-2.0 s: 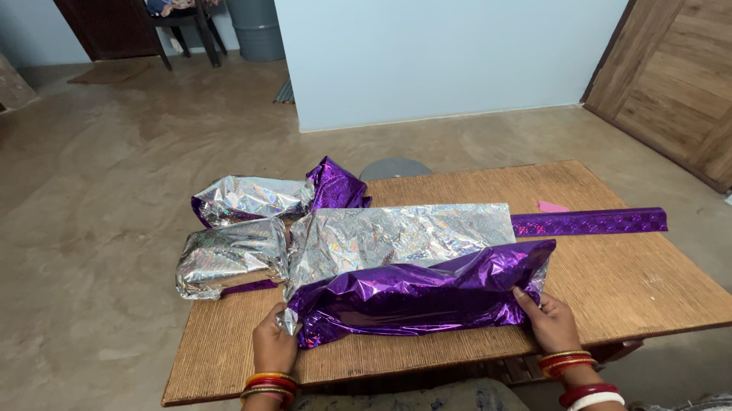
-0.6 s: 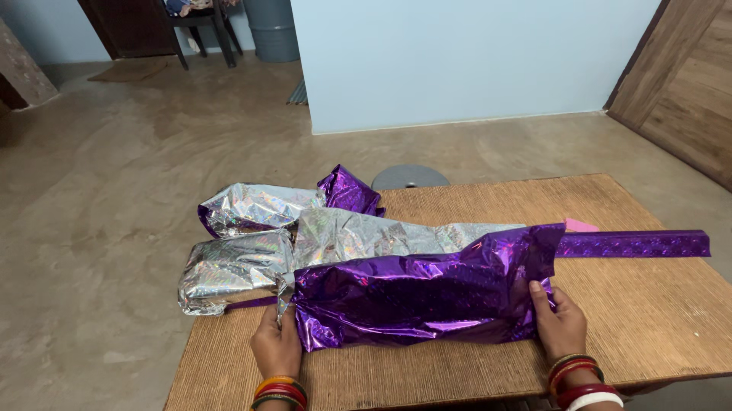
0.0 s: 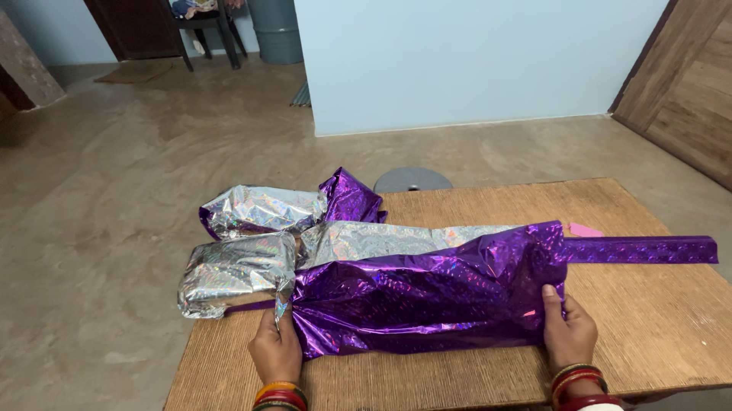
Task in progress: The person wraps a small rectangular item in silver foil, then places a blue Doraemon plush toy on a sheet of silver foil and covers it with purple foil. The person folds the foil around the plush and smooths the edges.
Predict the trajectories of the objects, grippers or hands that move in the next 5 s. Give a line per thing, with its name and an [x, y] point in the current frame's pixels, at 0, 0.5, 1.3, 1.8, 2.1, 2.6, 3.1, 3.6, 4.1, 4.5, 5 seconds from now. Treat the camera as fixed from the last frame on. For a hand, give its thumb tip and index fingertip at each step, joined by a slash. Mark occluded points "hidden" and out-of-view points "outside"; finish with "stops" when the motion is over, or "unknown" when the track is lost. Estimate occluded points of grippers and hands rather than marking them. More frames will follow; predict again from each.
purple and silver foil wrapped plush bundle: [426, 295] [421, 288] [440, 299] [441, 300] [446, 307] [446, 310] [452, 314] [457, 315] [464, 315] [456, 307] [454, 311]
left hand: [285, 306]/[285, 316] [294, 305]/[293, 306] [303, 306]/[299, 301] [310, 304]/[307, 293] [312, 303]/[306, 302] [303, 288]/[292, 285] [369, 256]/[358, 269] [373, 258]/[363, 263] [370, 260]/[366, 259] [325, 223]/[319, 225] [342, 253]/[329, 247]
right hand: [549, 289]/[540, 309] [549, 286]/[537, 294] [580, 319]/[578, 312] [577, 306]/[568, 293] [576, 330]/[583, 297] [581, 320]/[588, 295] [578, 324]/[583, 302] [588, 337]/[599, 309] [606, 346]/[620, 316] [620, 331]/[630, 311] [609, 335]/[623, 316]

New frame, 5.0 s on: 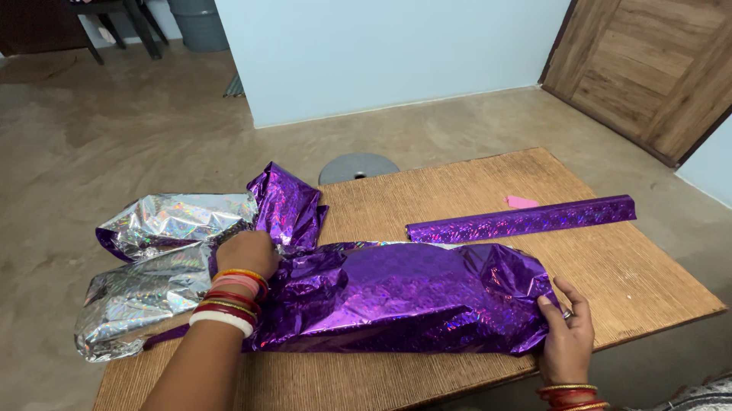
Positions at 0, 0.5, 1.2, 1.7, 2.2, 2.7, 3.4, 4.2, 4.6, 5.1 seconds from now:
left hand: [277, 254]/[263, 249] [252, 229]/[249, 238] [390, 261]/[393, 238] [402, 247]/[385, 243] [416, 254]/[388, 262] [399, 255]/[391, 243] [384, 289]/[371, 260] [363, 289]/[341, 261] [333, 289]/[316, 265] [272, 285]/[261, 268]
right hand: [545, 300]/[556, 279] [544, 300]/[555, 277] [498, 275]/[506, 251] [391, 399]/[382, 381] [386, 399]/[382, 377] [382, 408]/[382, 354] [420, 291]/[424, 259] [445, 280]/[461, 256] stops

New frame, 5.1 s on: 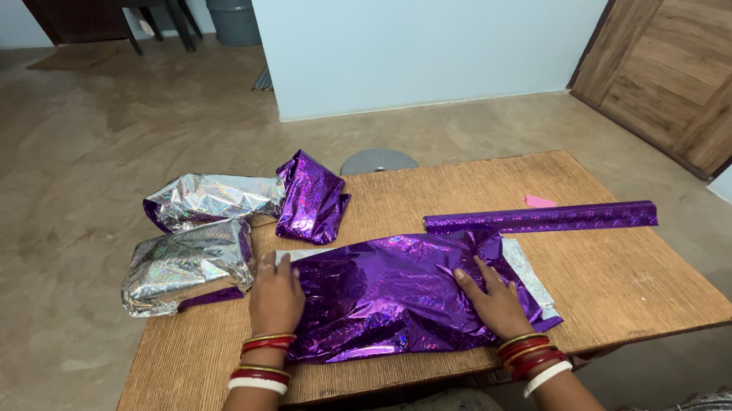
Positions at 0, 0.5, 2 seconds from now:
left hand: [296, 264]/[287, 248] [279, 247]/[283, 245] [373, 274]/[350, 249]

